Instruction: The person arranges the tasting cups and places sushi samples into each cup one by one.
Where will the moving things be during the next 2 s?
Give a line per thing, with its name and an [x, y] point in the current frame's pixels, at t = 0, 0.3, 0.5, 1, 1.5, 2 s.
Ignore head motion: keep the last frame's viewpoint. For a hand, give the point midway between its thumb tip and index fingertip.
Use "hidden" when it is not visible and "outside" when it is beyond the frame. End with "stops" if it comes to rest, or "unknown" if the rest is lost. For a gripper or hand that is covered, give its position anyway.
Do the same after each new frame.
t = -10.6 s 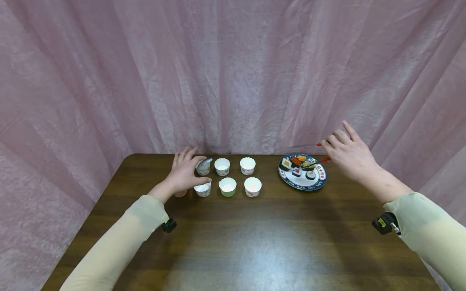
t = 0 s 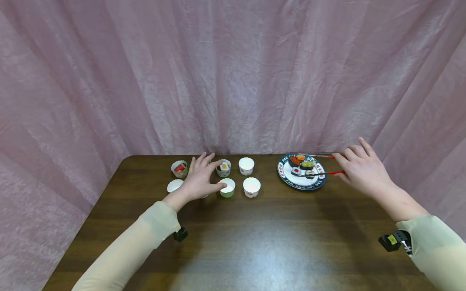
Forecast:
metal tongs with red handles: [328, 165] [333, 171] [335, 173] [334, 174] [324, 171] [321, 170]
right hand: [332, 165] [339, 171] [342, 173] [339, 173] [331, 172] [329, 170]

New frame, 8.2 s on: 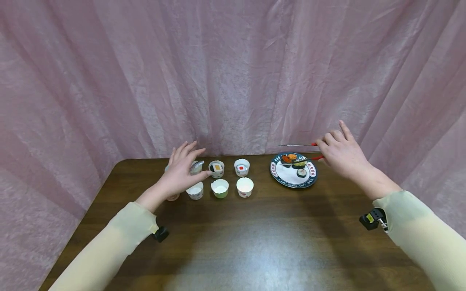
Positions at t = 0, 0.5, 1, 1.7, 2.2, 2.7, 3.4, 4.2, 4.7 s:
metal tongs with red handles: [309, 153] [320, 154] [325, 158] [322, 163] [310, 163] [304, 162] stops
left hand: [206, 161] [179, 167] [167, 181] [167, 192] stops
right hand: [316, 150] [326, 154] [330, 158] [328, 165] [316, 167] [308, 166] stops

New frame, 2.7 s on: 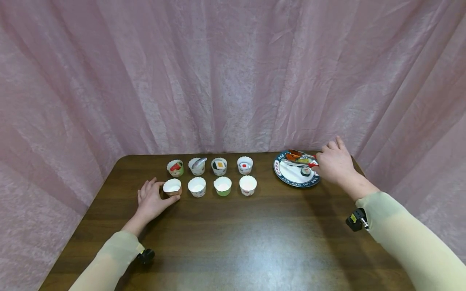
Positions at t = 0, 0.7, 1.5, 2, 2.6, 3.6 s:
metal tongs with red handles: [309, 161] [307, 162] [307, 164] [307, 164] [307, 157] [246, 151]
red-orange roe sushi: [291, 158] [290, 159] [289, 160] [288, 161] [287, 156] [224, 153]
right hand: [313, 166] [311, 168] [314, 169] [315, 167] [316, 159] [254, 151]

